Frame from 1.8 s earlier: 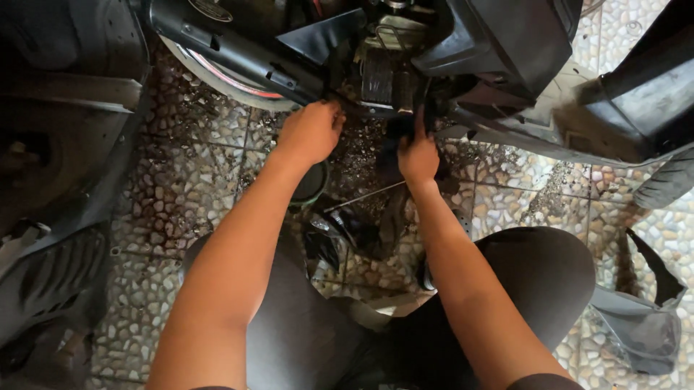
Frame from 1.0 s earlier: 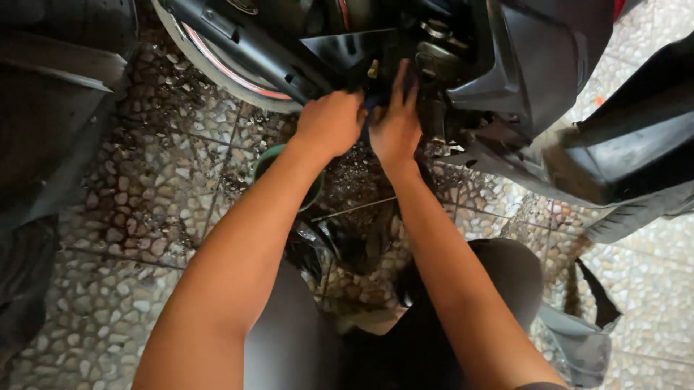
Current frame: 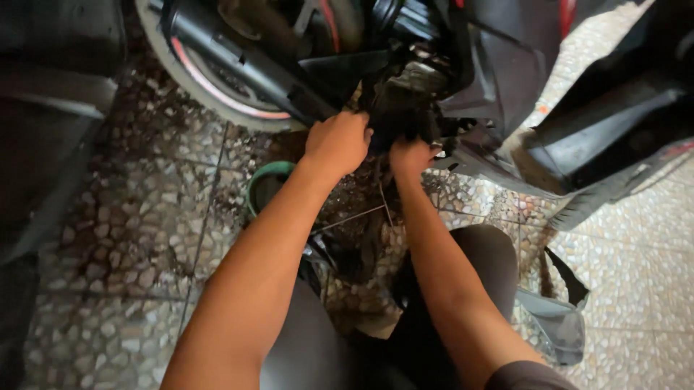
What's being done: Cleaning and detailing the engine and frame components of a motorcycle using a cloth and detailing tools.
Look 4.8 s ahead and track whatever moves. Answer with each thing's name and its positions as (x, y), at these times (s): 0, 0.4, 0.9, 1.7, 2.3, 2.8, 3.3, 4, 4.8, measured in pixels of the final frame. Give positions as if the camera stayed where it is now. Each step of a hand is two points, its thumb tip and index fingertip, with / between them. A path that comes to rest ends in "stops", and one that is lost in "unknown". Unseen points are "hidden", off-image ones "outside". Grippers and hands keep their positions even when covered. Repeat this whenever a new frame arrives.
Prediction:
dark blue cleaning cloth: (395, 128) (389, 169) (406, 183) (386, 181) (401, 192) stops
dark detailing brush: hidden hidden hidden hidden (323, 253) (334, 258) (366, 218) (380, 165) (339, 157)
left hand: (369, 132)/(362, 133) (377, 134)/(369, 134) (363, 142)/(354, 141) (333, 156)/(327, 152) (333, 149)/(328, 147) (345, 139)/(338, 138) (332, 153)/(327, 153) (345, 169)/(336, 159) (335, 160)/(326, 155)
right hand: (401, 137)/(408, 141) (396, 168)/(419, 145) (410, 171)/(417, 159) (389, 186)/(395, 175) (327, 259)/(330, 260) (327, 251)/(327, 239) (399, 218)/(394, 210) (385, 151)/(386, 150) (348, 175)/(346, 172)

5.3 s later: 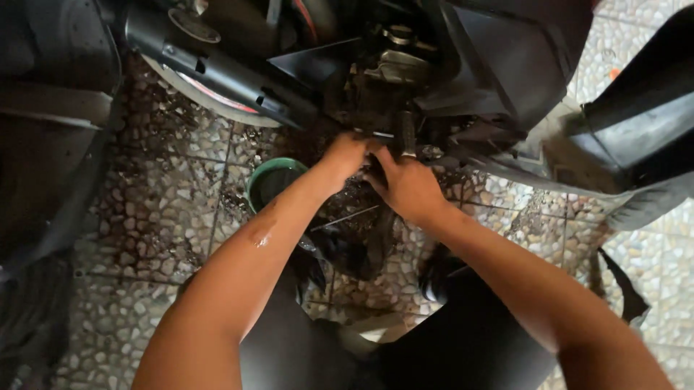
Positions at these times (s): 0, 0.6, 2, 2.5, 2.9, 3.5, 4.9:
dark detailing brush: (374, 163) (378, 146) (379, 145) (392, 136) (411, 137) (396, 151) (394, 148)
left hand: (374, 141)/(377, 148) (370, 138)/(362, 142) (349, 163)/(351, 162) (351, 143)/(356, 130) (360, 104)/(378, 62) (358, 109)/(379, 61) (351, 111)/(365, 61)
right hand: (368, 178)/(375, 145) (370, 167)/(377, 150) (389, 183)/(384, 158) (397, 159)/(392, 132) (408, 165)/(411, 142) (396, 172)/(397, 158) (403, 175)/(404, 154)

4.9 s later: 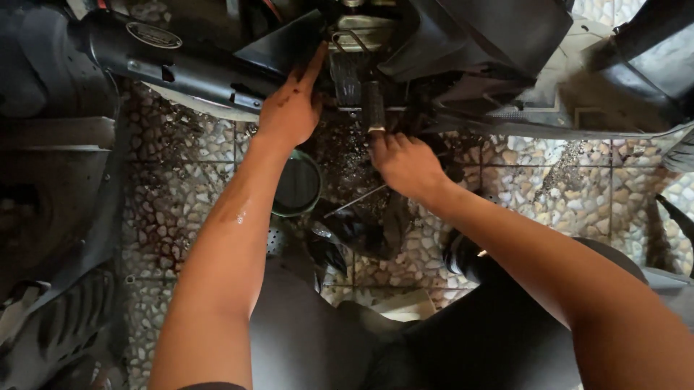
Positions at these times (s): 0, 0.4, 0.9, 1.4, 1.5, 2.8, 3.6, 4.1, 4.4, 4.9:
dark detailing brush: (371, 130) (395, 122) (373, 126) (343, 115) (341, 114) (341, 82) (349, 84) (357, 86) (371, 120) (398, 111)
left hand: (319, 100)/(320, 45) (319, 102)/(321, 45) (316, 105)/(318, 48) (314, 101)/(314, 66) (316, 105)/(316, 70) (292, 92)/(287, 85) (283, 98)/(279, 91) (282, 100)/(277, 88) (281, 98)/(277, 89) (285, 93)/(280, 89)
right hand: (385, 157)/(382, 135) (400, 157)/(401, 130) (379, 151)/(384, 133) (360, 144)/(351, 128) (350, 142)/(349, 127) (346, 119)/(343, 85) (350, 115)/(350, 81) (356, 115)/(361, 82) (365, 126)/(368, 105) (399, 102)/(399, 93)

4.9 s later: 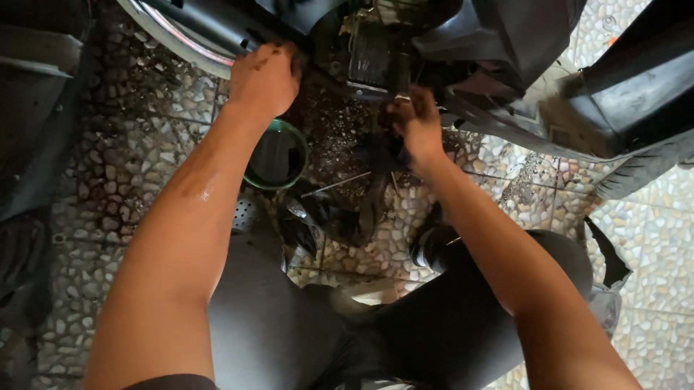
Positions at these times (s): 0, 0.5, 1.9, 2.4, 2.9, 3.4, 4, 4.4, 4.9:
dark detailing brush: (401, 108) (392, 96) (410, 89) (423, 67) (433, 82) (422, 94) (423, 106) (418, 116) (411, 119)
left hand: (297, 64)/(292, 59) (301, 60)/(294, 57) (293, 59)/(290, 54) (292, 61)/(291, 53) (294, 56)/(290, 51) (299, 54)/(292, 47) (304, 50)/(299, 46) (296, 53)/(292, 46) (294, 52)/(290, 49)
right hand: (404, 99)/(405, 90) (387, 78)/(385, 84) (398, 97)/(404, 76) (416, 69)/(417, 69) (439, 81)/(432, 92) (420, 106)/(414, 110) (418, 110)/(410, 121) (413, 122)/(406, 137) (404, 126)/(401, 138)

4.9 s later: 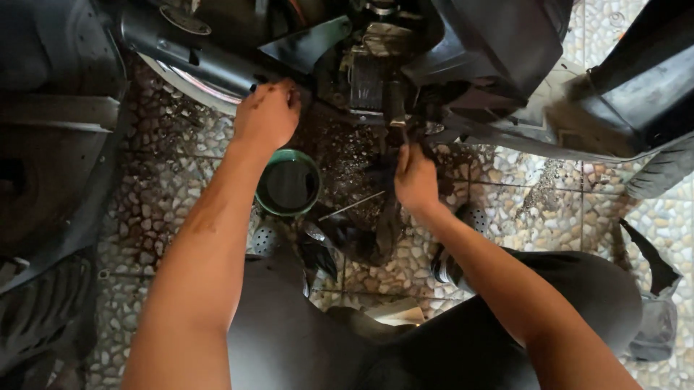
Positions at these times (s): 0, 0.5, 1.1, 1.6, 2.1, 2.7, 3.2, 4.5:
dark detailing brush: (411, 139) (404, 148) (365, 126) (350, 127) (378, 142) (380, 138) (379, 130) (398, 128)
left hand: (296, 95)/(293, 93) (298, 97)/(295, 95) (299, 99)/(294, 95) (298, 100)/(295, 94) (298, 100)/(294, 97) (311, 107)/(311, 93) (297, 110)/(295, 104) (311, 110)/(307, 104)
right hand: (405, 146)/(404, 157) (397, 159)/(397, 171) (367, 137)/(370, 123) (344, 144)/(350, 131) (372, 146)/(383, 146) (376, 155)/(383, 143) (379, 143)/(387, 131) (393, 141)/(402, 122)

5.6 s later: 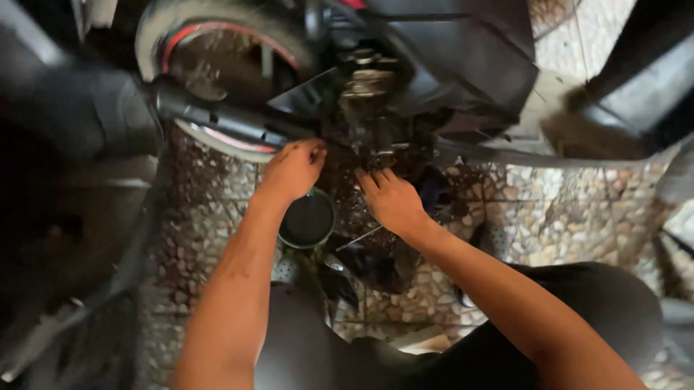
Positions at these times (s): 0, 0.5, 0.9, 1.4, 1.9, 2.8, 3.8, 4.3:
dark detailing brush: (360, 163) (353, 95) (342, 48) (386, 53) (372, 51) (374, 49) (339, 140) (346, 119)
left hand: (320, 152)/(319, 144) (315, 142)/(321, 131) (323, 141)/(329, 137) (328, 139)/(327, 134) (330, 139)/(328, 131) (328, 139)/(332, 127) (329, 131)/(334, 124) (327, 132)/(326, 125)
right hand: (364, 190)/(360, 166) (360, 118)/(361, 109) (338, 41)/(354, 35) (392, 50)/(394, 47) (388, 47)/(384, 40) (371, 50)/(392, 42) (347, 164)/(343, 147) (352, 142)/(345, 122)

